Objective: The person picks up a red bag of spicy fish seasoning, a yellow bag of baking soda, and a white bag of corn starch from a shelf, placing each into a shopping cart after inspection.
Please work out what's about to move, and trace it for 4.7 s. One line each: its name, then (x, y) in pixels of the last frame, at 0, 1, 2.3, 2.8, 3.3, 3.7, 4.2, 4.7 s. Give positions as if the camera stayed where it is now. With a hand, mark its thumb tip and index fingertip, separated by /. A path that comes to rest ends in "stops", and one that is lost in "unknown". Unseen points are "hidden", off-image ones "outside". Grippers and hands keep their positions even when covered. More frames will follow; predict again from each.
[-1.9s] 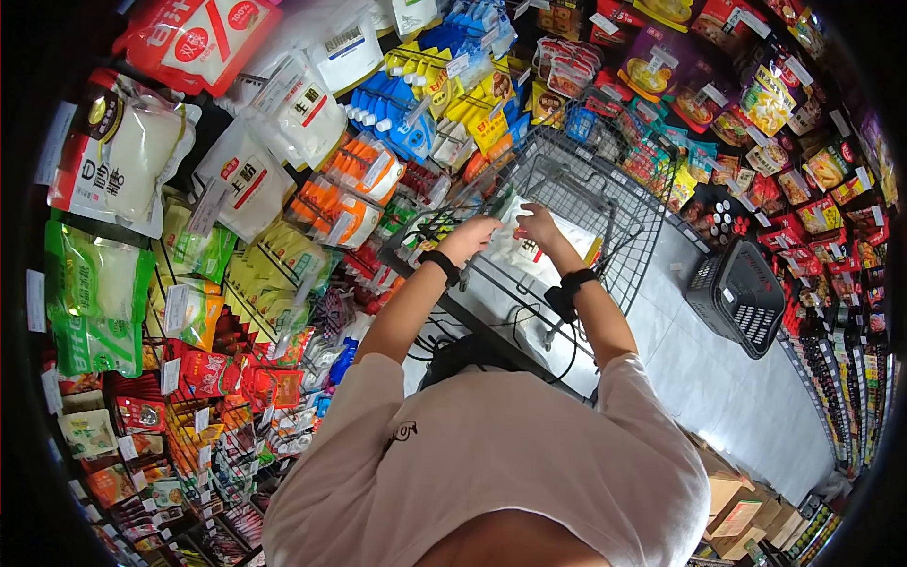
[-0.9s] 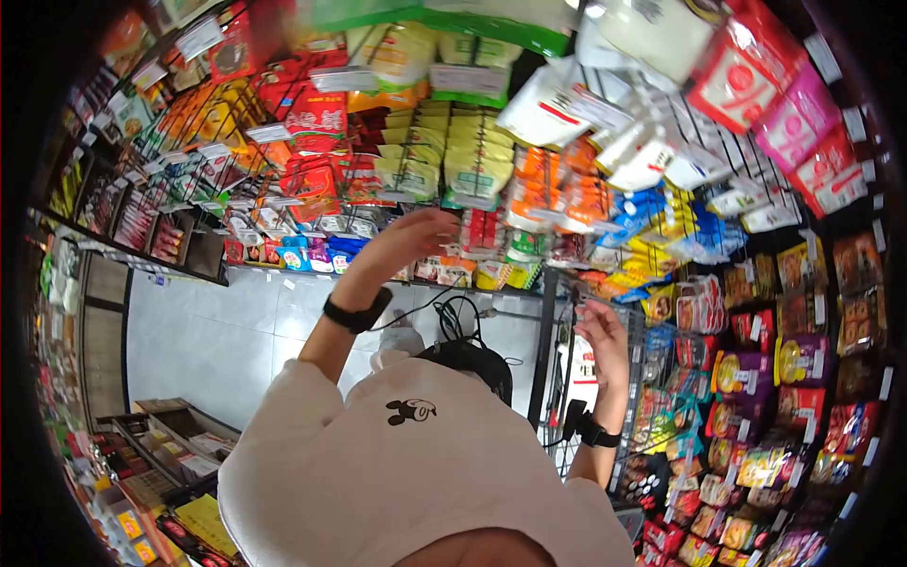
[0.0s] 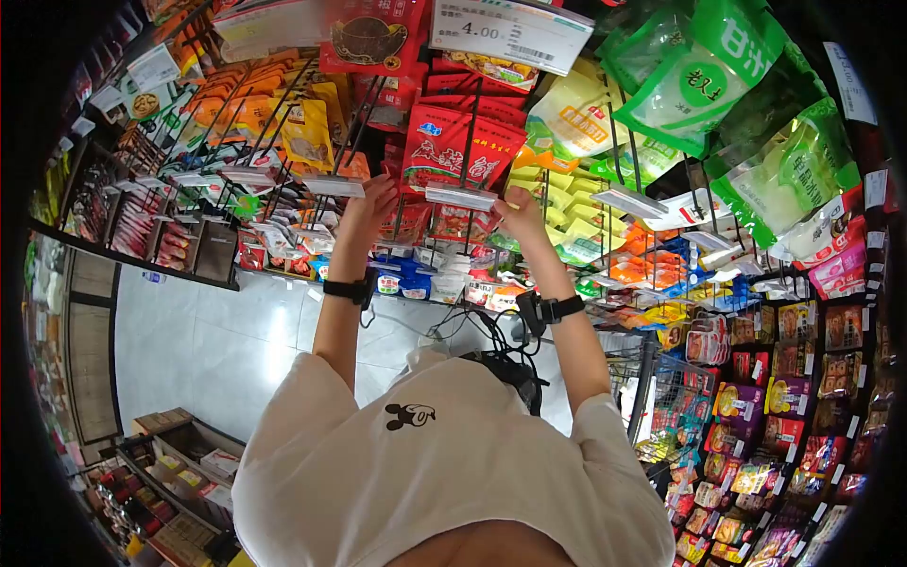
red spicy seasoning bag: (456, 153) (459, 173) (594, 300) (659, 355) (746, 431) (707, 432) (656, 423) (655, 425)
left hand: (380, 185)/(385, 175) (440, 213)/(442, 193) (569, 318)/(575, 304) (632, 355)/(638, 348) (727, 424)/(732, 419) (701, 444)/(702, 443) (653, 426)/(654, 426) (654, 426)/(643, 426)
right hand: (496, 199)/(507, 192) (463, 222)/(462, 213) (593, 335)/(590, 320) (638, 385)/(637, 376) (727, 466)/(734, 460) (706, 443)/(710, 434) (662, 432)/(663, 425) (639, 435)/(660, 422)

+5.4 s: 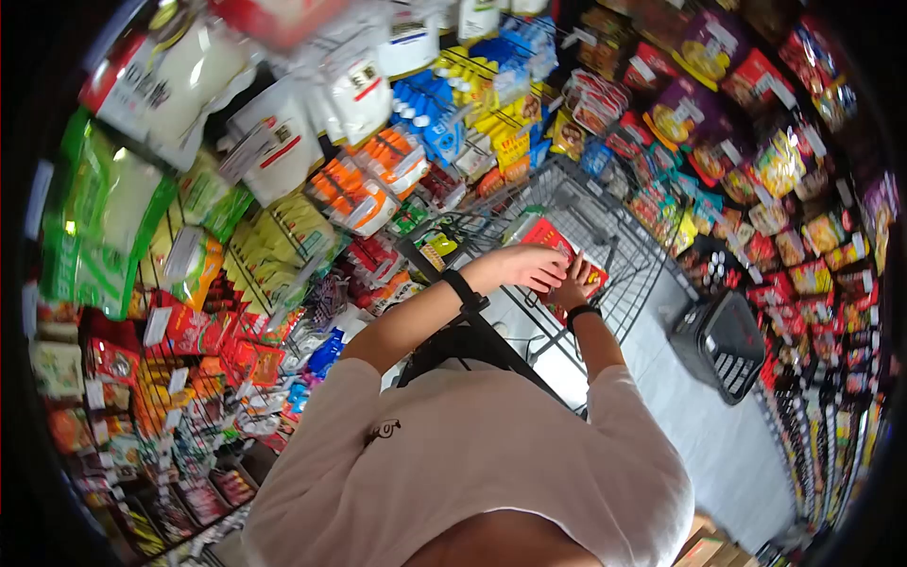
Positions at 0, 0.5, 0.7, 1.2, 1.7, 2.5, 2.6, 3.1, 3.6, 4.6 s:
red spicy seasoning bag: (198, 330) (198, 330) (198, 330) (198, 330) (198, 330) (198, 330) (198, 330) (192, 326) (185, 335) (196, 380)
left hand: (562, 257)/(566, 267) (339, 233)/(352, 226) (294, 293)/(301, 287) (256, 385)/(258, 378) (220, 419)/(224, 413) (205, 353)/(191, 353) (202, 353)/(188, 352) (198, 349)/(200, 345) (188, 355)/(188, 347) (198, 390)/(198, 382)
right hand: (547, 303)/(562, 255) (547, 302)/(560, 248) (551, 300)/(560, 249) (533, 237)/(534, 231) (330, 330)/(335, 325) (214, 324)/(221, 314) (219, 316)/(224, 306) (210, 331)/(213, 320) (211, 342)/(212, 337) (215, 390)/(227, 379)

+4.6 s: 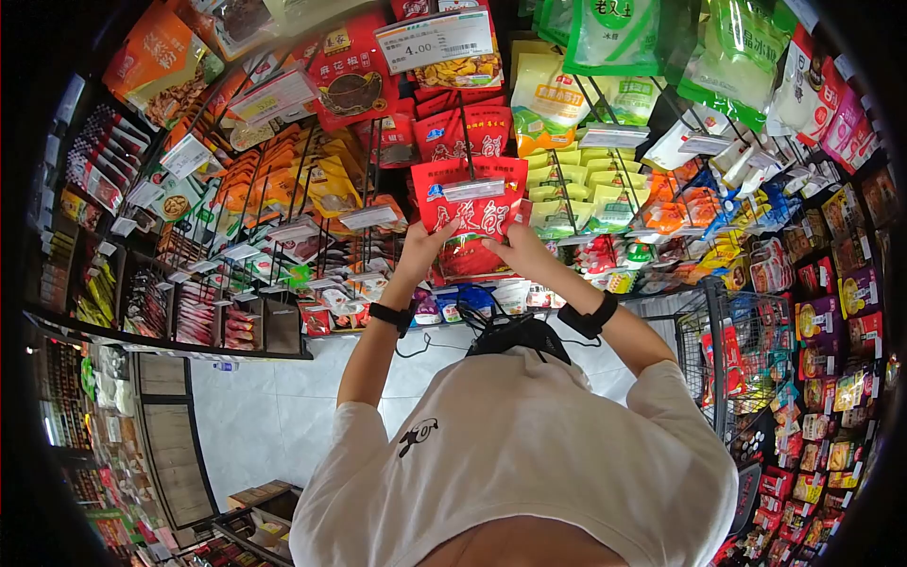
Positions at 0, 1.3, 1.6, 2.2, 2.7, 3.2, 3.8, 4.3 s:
red spicy seasoning bag: (471, 213) (504, 285) (586, 283) (794, 309) (836, 327) (747, 361) (736, 363) (737, 366)
left hand: (456, 224)/(458, 216) (488, 294)/(493, 284) (563, 291)/(568, 282) (775, 314)/(773, 301) (829, 334)/(826, 330) (732, 366)/(730, 367) (716, 369)/(712, 373) (751, 355)/(743, 360)
right hand: (483, 245)/(504, 247) (519, 326)/(532, 314) (590, 328)/(597, 318) (792, 353)/(792, 336) (835, 352)/(832, 348) (758, 366)/(759, 363) (728, 372)/(747, 351) (719, 377)/(740, 351)

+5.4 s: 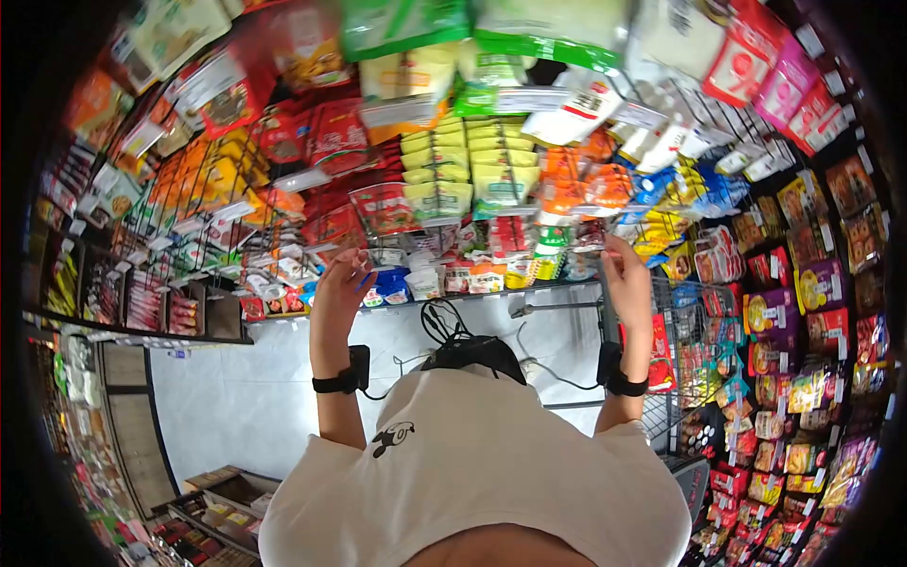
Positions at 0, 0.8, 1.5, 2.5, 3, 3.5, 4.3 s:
red spicy seasoning bag: (323, 139) (323, 139) (339, 137) (316, 153) (317, 172) (312, 204) (341, 260)
left hand: (347, 262)/(354, 253) (263, 263)/(271, 256) (323, 173)/(320, 165) (319, 189)/(324, 184) (317, 205)/(322, 198) (314, 237)/(319, 229) (357, 301)/(364, 286)
right hand: (607, 256)/(611, 238) (385, 205)/(382, 202) (366, 155)/(382, 142) (337, 178)/(343, 164) (337, 198)/(339, 179) (335, 232)/(343, 208) (374, 297)/(379, 273)

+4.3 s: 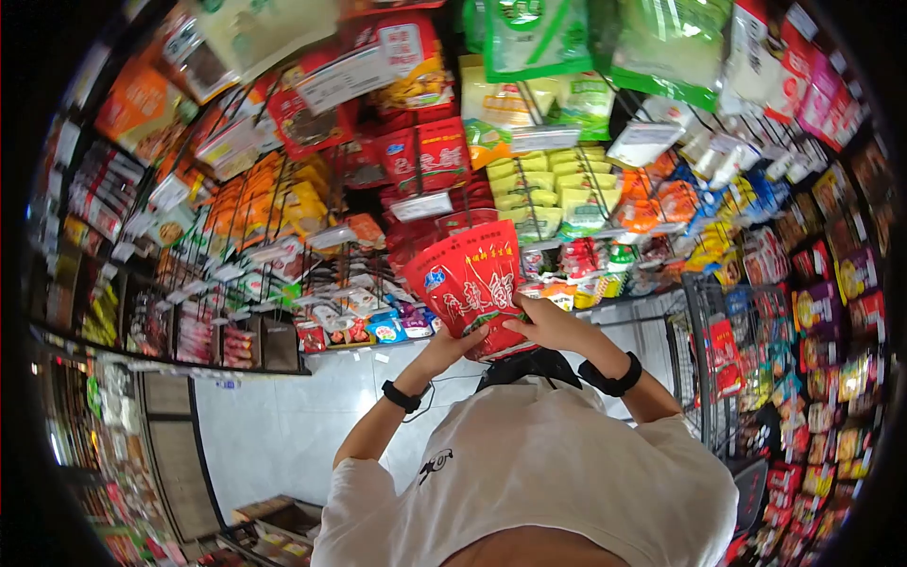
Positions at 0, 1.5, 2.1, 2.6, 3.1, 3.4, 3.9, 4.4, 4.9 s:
red spicy seasoning bag: (475, 288) (782, 335) (722, 363) (728, 361) (721, 357) stops
left hand: (485, 329)/(486, 314) (773, 352)/(770, 351) (707, 340)/(704, 327) (750, 348)/(743, 344) (665, 281)/(665, 267) (476, 314)/(474, 307) (458, 297)/(456, 290) (462, 295)/(458, 288) (367, 257)/(375, 253)
right hand: (508, 325)/(507, 299) (791, 351)/(795, 353) (739, 372)/(763, 369) (717, 380)/(743, 359) (767, 340)/(764, 337) (731, 283)/(729, 277) (638, 264)/(636, 248) (590, 214)/(587, 209) (519, 216)/(519, 213)

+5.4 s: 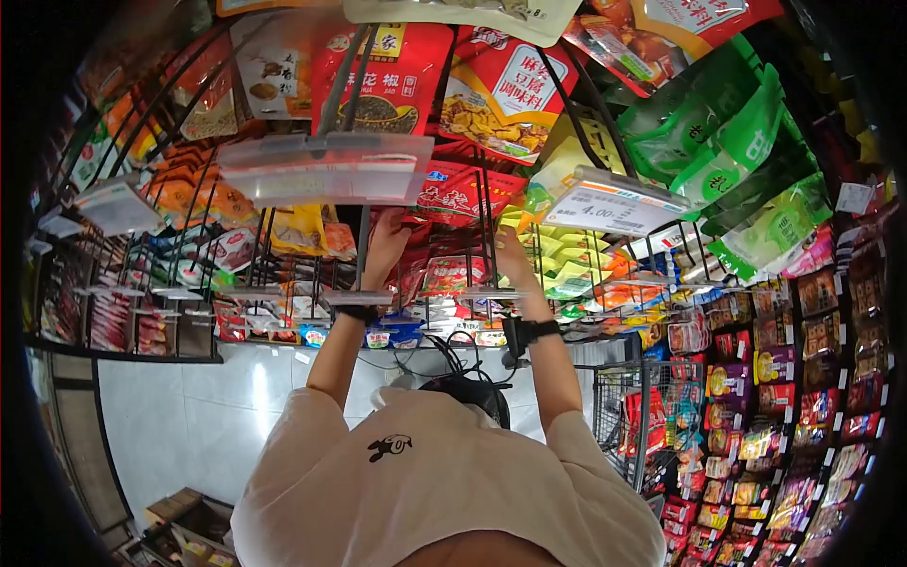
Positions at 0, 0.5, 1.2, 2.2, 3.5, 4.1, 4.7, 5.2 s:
red spicy seasoning bag: (461, 196) (452, 241) (459, 236) (461, 304) (676, 422) (726, 418) (689, 427) (662, 422)
left hand: (408, 229)/(401, 209) (428, 243)/(419, 221) (437, 264)/(434, 234) (442, 343)/(440, 325) (663, 444)/(663, 432) (715, 418)/(709, 421) (690, 406)/(687, 406) (657, 401)/(656, 400)
right hand: (481, 243)/(493, 228) (467, 245)/(477, 234) (465, 265)/(467, 262) (467, 348)/(476, 346) (652, 473)/(655, 458) (725, 440)/(724, 438) (695, 443)/(688, 446) (662, 439)/(659, 449)

